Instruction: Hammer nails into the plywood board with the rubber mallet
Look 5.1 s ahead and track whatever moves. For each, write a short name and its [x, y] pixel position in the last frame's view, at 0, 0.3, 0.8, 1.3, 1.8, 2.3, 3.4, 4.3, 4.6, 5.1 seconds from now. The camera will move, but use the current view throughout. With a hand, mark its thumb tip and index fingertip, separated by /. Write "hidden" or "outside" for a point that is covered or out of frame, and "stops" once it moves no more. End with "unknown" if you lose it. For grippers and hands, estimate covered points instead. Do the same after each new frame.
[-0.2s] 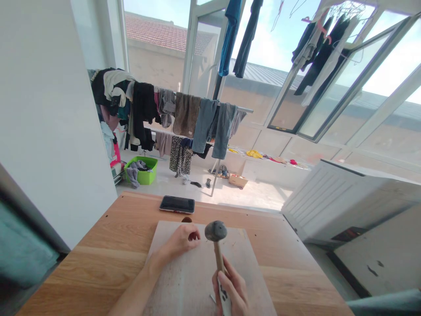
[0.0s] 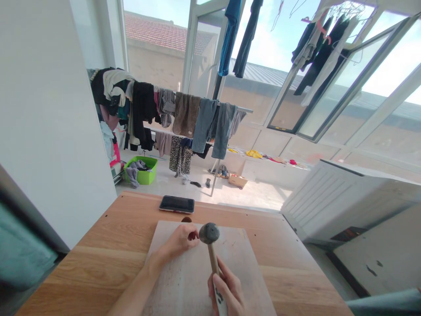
rubber mallet: [213, 262] [212, 261] [210, 262] [242, 261] [238, 258] [233, 257] [223, 259] [204, 260] [207, 263] [255, 297]
metal nail: hidden hidden hidden [215, 301] [197, 262] [185, 234] [187, 234] [189, 235] [190, 235] [191, 239]
left hand: [197, 241]/[197, 242] [195, 241]/[195, 243] [194, 242]/[195, 243] [210, 287]/[212, 276] [192, 266]/[194, 264] [180, 240]/[185, 241] [191, 241]/[191, 239] [188, 241]/[189, 242] [189, 242]/[190, 240] [215, 279]/[216, 271]
right hand: [216, 273]/[210, 255] [214, 271]/[208, 255] [211, 272]/[206, 256] [242, 259]/[233, 266] [237, 259]/[229, 267] [234, 260]/[224, 258] [222, 266]/[213, 254] [205, 269]/[200, 254] [209, 272]/[206, 257] [256, 308]/[248, 293]

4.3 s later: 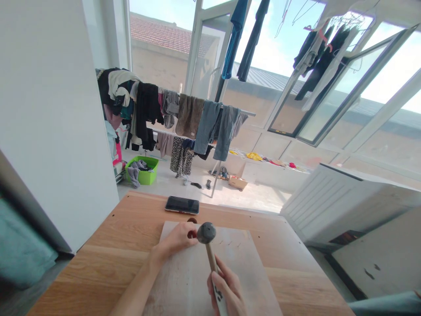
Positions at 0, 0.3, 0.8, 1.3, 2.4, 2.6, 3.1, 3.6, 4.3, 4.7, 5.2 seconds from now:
rubber mallet: [212, 261] [215, 264] [262, 297] [260, 299] [259, 298] [261, 302] [232, 288] [207, 282] [222, 282] [224, 280] [220, 281]
metal nail: [232, 298] [232, 298] [232, 298] [232, 298] [232, 298] [232, 298] [232, 298] [232, 298] [232, 298] [205, 272] [185, 232]
metal nail: hidden hidden [234, 293] hidden [189, 237] stops
left hand: [195, 242]/[196, 243] [196, 242]/[196, 241] [224, 280]/[224, 271] outside/[246, 308] [192, 237]/[194, 235] [192, 238]/[193, 239] [191, 238]/[193, 238] [190, 239]/[195, 234] [196, 251]/[197, 247] [195, 281]/[199, 285] [185, 235]/[189, 234]
right hand: [215, 270]/[207, 255] [219, 273]/[213, 258] [264, 308]/[255, 294] [262, 308]/[251, 289] [254, 302]/[254, 295] [255, 302]/[256, 295] [225, 273]/[220, 267] [201, 268]/[196, 255] [217, 262]/[214, 253] [220, 260]/[217, 261] [215, 261]/[213, 253]

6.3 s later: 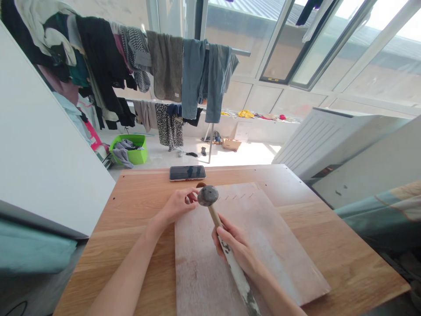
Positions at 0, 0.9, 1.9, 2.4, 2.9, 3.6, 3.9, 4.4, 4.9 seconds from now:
rubber mallet: [222, 235] [271, 243] [254, 228] stops
plywood board: [233, 241] [233, 241] [234, 240] [284, 231] [298, 230] [246, 230] [228, 227] [224, 225] [224, 225]
left hand: [194, 205]/[200, 197] [200, 205]/[199, 196] [186, 281]/[185, 264] [277, 295]/[267, 267] [298, 292]/[286, 263] [216, 285]/[217, 268] [197, 279]/[196, 263] [209, 201]/[206, 196] [200, 175]/[198, 170]
right hand: [218, 227]/[207, 218] [270, 226]/[259, 215] [293, 263]/[288, 247] [344, 248]/[333, 236] [371, 248]/[358, 237] [316, 257]/[304, 243] [297, 252]/[291, 237] [289, 186]/[274, 181] [252, 163]/[248, 156]

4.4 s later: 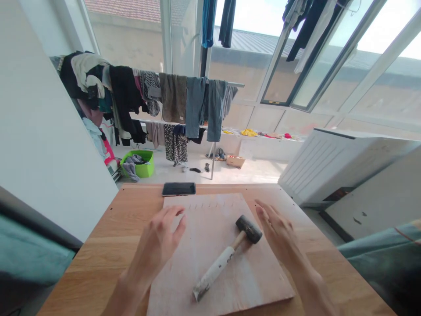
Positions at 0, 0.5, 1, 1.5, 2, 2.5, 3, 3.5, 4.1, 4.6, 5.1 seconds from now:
left hand: [184, 217]/[184, 212] [184, 193]/[185, 188] [183, 204]/[186, 203] [181, 206]/[189, 204] [183, 207]/[190, 204] [189, 206]/[194, 204] [192, 202]/[194, 207] [194, 206]/[197, 210] [200, 204]/[202, 209] [203, 204]/[205, 210] [200, 214]/[204, 216]
right hand: [258, 208]/[251, 202] [233, 184]/[232, 177] [228, 196]/[228, 185] [228, 200]/[225, 189] [225, 202]/[222, 192] [224, 203]/[221, 192] [225, 203]/[217, 193] [221, 203]/[212, 193] [215, 202]/[206, 195] [213, 204]/[208, 207] [216, 208]/[210, 210]

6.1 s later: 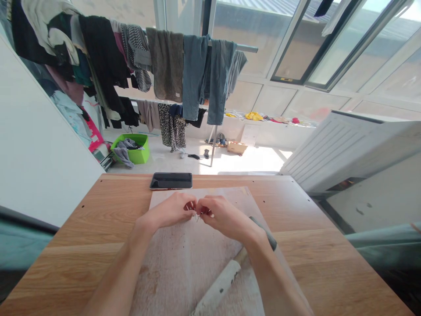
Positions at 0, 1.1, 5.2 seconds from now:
plywood board: [204, 250] [204, 250] [120, 260]
right hand: [206, 214]/[200, 219] [205, 214]/[200, 220] [190, 287]/[203, 257]

